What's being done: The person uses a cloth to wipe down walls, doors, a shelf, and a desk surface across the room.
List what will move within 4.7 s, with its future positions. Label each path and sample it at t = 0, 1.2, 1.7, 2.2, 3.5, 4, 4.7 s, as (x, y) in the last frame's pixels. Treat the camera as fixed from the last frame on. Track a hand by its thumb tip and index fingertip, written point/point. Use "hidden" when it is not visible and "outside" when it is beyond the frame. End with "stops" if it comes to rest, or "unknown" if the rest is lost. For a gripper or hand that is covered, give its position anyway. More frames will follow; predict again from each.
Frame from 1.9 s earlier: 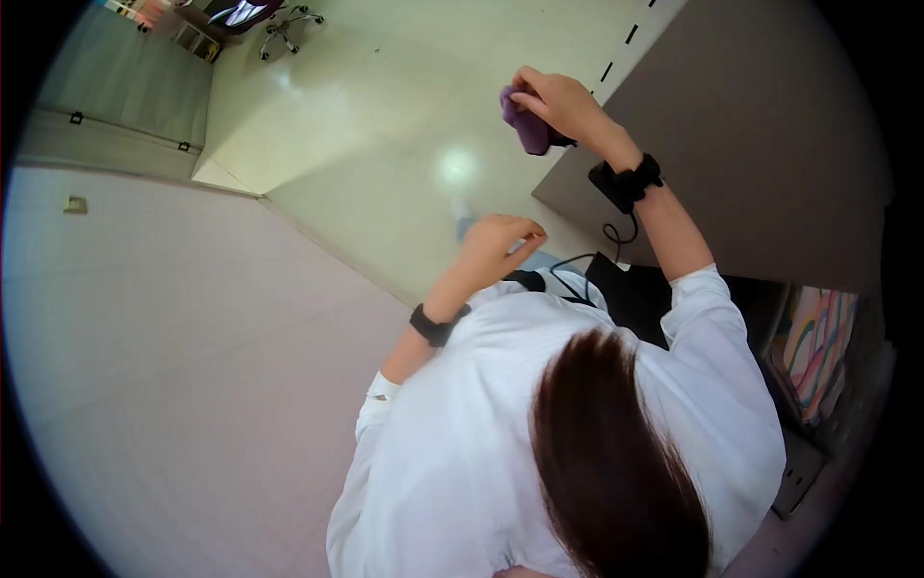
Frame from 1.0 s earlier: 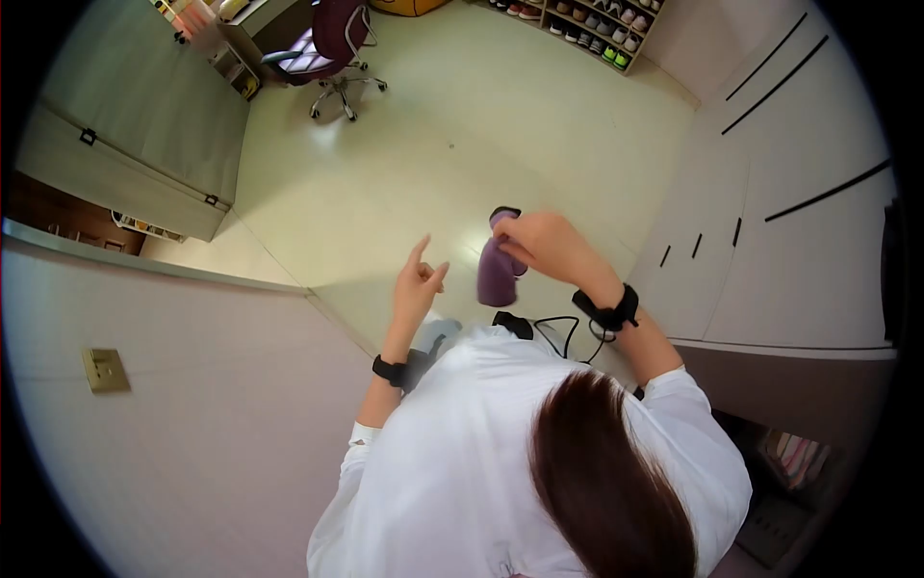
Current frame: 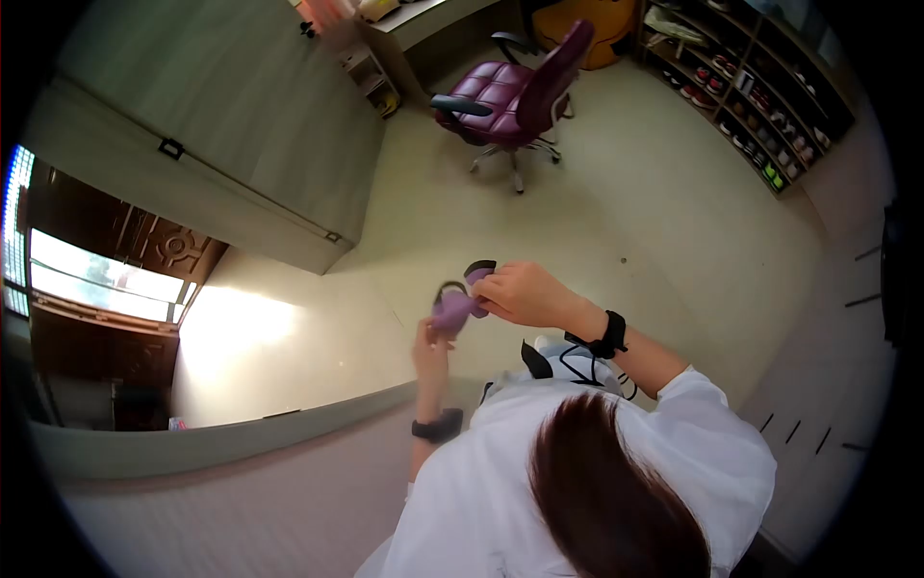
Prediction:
purple cloth with black trim: (461, 301) (246, 195) (215, 139) (205, 137) (219, 141) stops
left hand: (444, 328)/(442, 320) (248, 223)/(239, 215) (211, 152)/(203, 147) (209, 143)/(202, 142) (226, 149)/(222, 149) stops
right hand: (486, 304)/(486, 297) (263, 188)/(254, 174) (241, 138)/(233, 127) (208, 133)/(202, 126) (213, 132)/(213, 129) (223, 127)/(223, 125) (212, 132)/(212, 130)

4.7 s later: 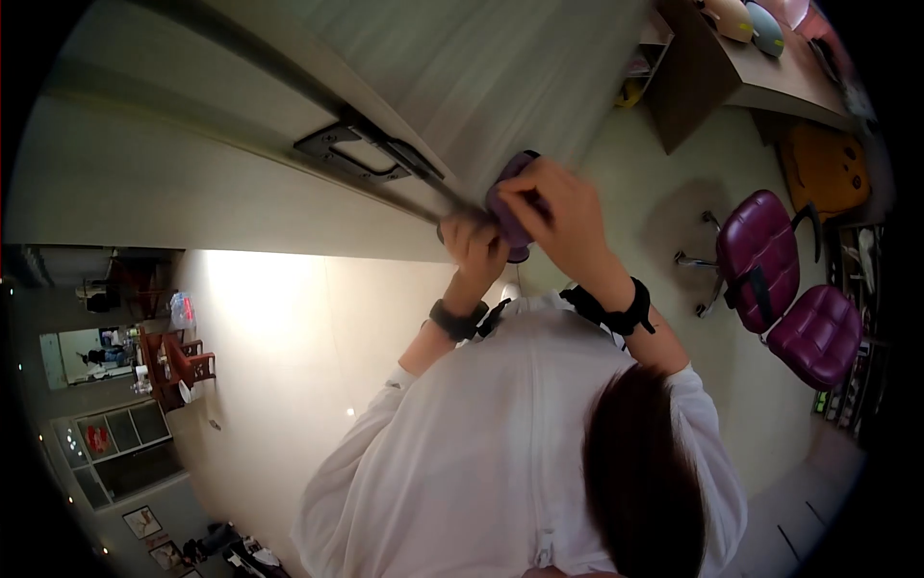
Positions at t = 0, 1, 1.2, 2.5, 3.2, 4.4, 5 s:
left hand: (498, 224)/(496, 222) (489, 218)/(473, 222) (489, 222)/(476, 229) (477, 228)/(470, 219) (471, 231)/(467, 227) (465, 203)/(450, 192) (488, 223)/(474, 214)
right hand: (514, 192)/(516, 184) (497, 204)/(504, 198) (500, 211)/(504, 206) (507, 199)/(516, 192) (508, 207)/(515, 198) (516, 211)/(523, 209) (533, 220)/(536, 211)

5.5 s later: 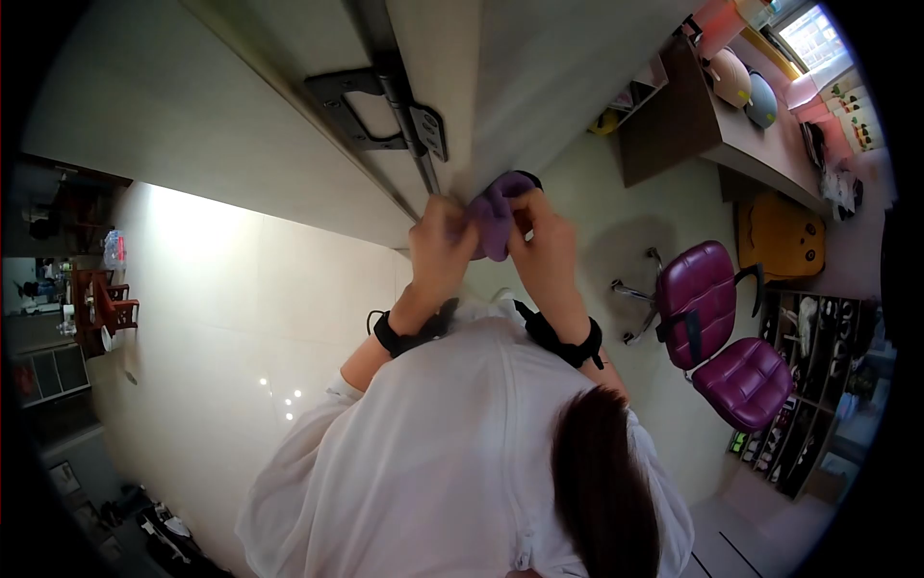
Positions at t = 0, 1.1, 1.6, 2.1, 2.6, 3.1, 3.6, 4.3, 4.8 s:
purple cloth with black trim: (494, 214) (497, 211) (450, 228) (480, 220) (467, 224) (449, 220) (473, 224) stops
left hand: (470, 218)/(454, 212) (464, 210)/(450, 211) (449, 220)/(444, 209) (440, 225)/(444, 205) (447, 215)/(443, 204) (444, 216)/(442, 205) (437, 224)/(439, 207) stops
right hand: (506, 215)/(511, 205) (514, 207)/(514, 187) (451, 217)/(459, 215) (494, 210)/(500, 198) (466, 222)/(483, 208) (465, 220)/(477, 217) (490, 207)/(500, 197) (495, 195)/(501, 188) (495, 194)/(502, 187)

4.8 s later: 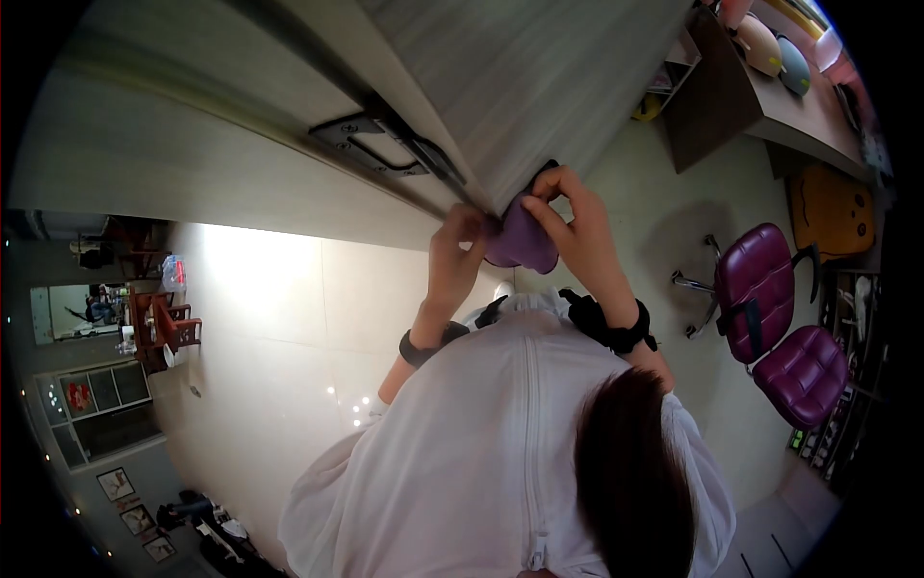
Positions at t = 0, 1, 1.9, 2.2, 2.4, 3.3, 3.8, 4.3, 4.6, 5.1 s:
purple cloth with black trim: (517, 236) (509, 236) (473, 225) (480, 232) (485, 238) (482, 231) (498, 241) (505, 248) (491, 249) (456, 250)
left hand: (483, 235)/(482, 218) (487, 232)/(482, 217) (441, 206)/(438, 200) (455, 217)/(453, 213) (463, 221)/(460, 219) (455, 208)/(450, 211) (472, 225)/(467, 223) (486, 230)/(481, 232) (461, 243)/(455, 244) (418, 249)/(400, 257)
right hand: (526, 204)/(533, 196) (509, 216)/(522, 205) (487, 263)/(502, 257) (488, 267)/(502, 244) (494, 285)/(506, 253) (480, 299)/(483, 267) (511, 292)/(509, 257) (536, 310)/(538, 279) (525, 304)/(530, 273) (467, 290)/(483, 253)

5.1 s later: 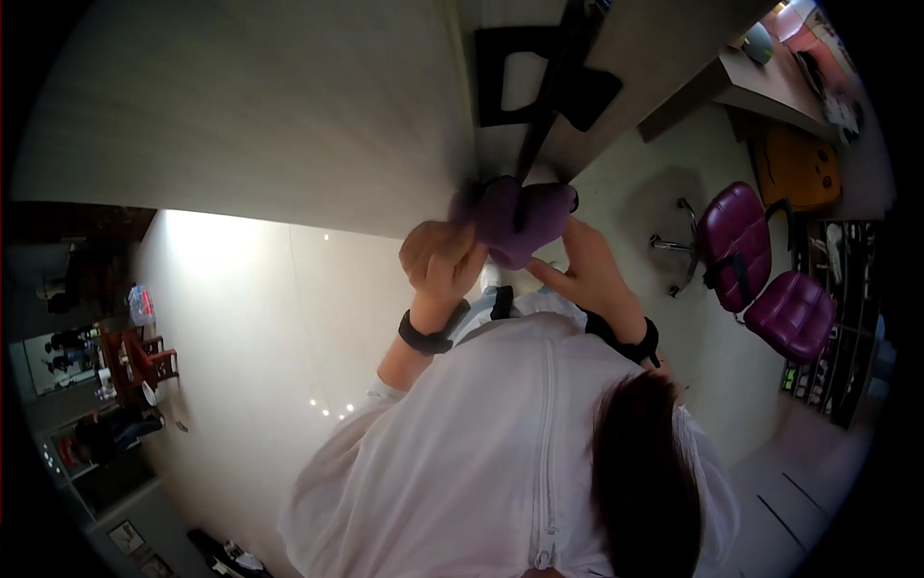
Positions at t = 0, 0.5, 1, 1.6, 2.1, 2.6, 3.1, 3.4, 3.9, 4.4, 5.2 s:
purple cloth with black trim: (517, 218) (449, 206) (489, 227) (623, 269) (724, 339) (766, 339) (782, 380) (785, 420) (779, 457) (803, 446) (833, 410)
left hand: (478, 221)/(464, 230) (434, 224)/(404, 210) (478, 231)/(473, 212) (611, 268)/(621, 255) (723, 329)/(726, 323) (766, 327)/(764, 318) (786, 367)/(786, 358) (788, 407)/(787, 401) (781, 456)/(784, 447) (805, 443)/(805, 435) (834, 407)/(834, 399)
right hand: (526, 261)/(538, 221) (468, 233)/(493, 192) (496, 241)/(501, 238) (635, 273)/(633, 272) (728, 347)/(729, 337) (767, 357)/(764, 354) (780, 398)/(776, 398) (782, 435)/(780, 435) (774, 467)/(772, 465) (798, 457)/(797, 457) (833, 415)/(831, 416)

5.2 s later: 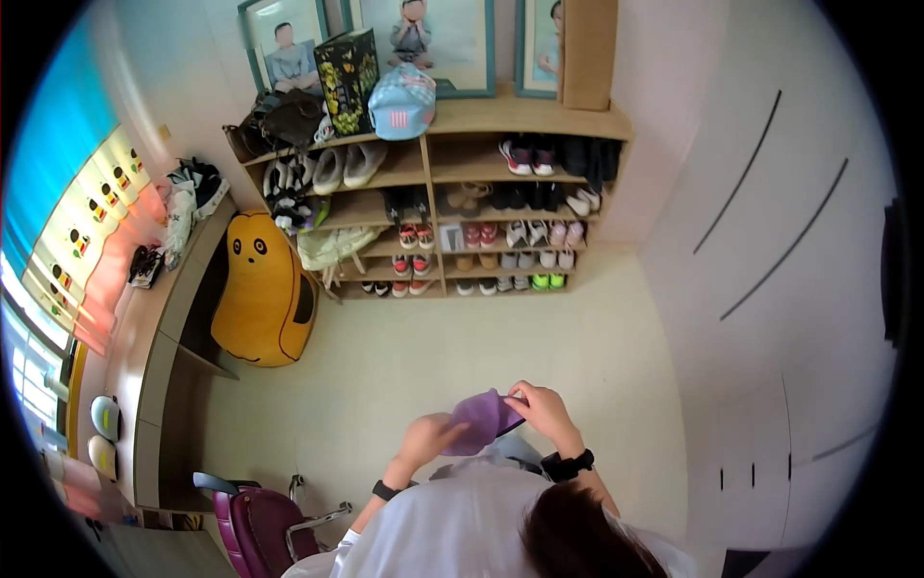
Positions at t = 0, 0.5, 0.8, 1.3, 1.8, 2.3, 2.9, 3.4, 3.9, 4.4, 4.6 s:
purple cloth with black trim: (484, 419) (504, 321) (498, 226) (455, 109) (471, 115) (553, 121) (508, 115) (468, 115) (461, 121) stops
left hand: (468, 427)/(446, 433) (505, 308)/(493, 314) (499, 231)/(491, 234) (460, 117)/(451, 108) (483, 125)/(477, 115) (564, 132)/(562, 122) (521, 130)/(513, 115) (482, 116)/(472, 104) (475, 130)/(467, 115) stops
right hand: (509, 401)/(517, 397) (531, 319)/(528, 300) (510, 236)/(512, 216) (471, 108)/(466, 95) (480, 115)/(478, 107) (565, 119)/(566, 111) (514, 113)/(514, 104) (477, 113)/(478, 105) (470, 119)/(472, 111) stops

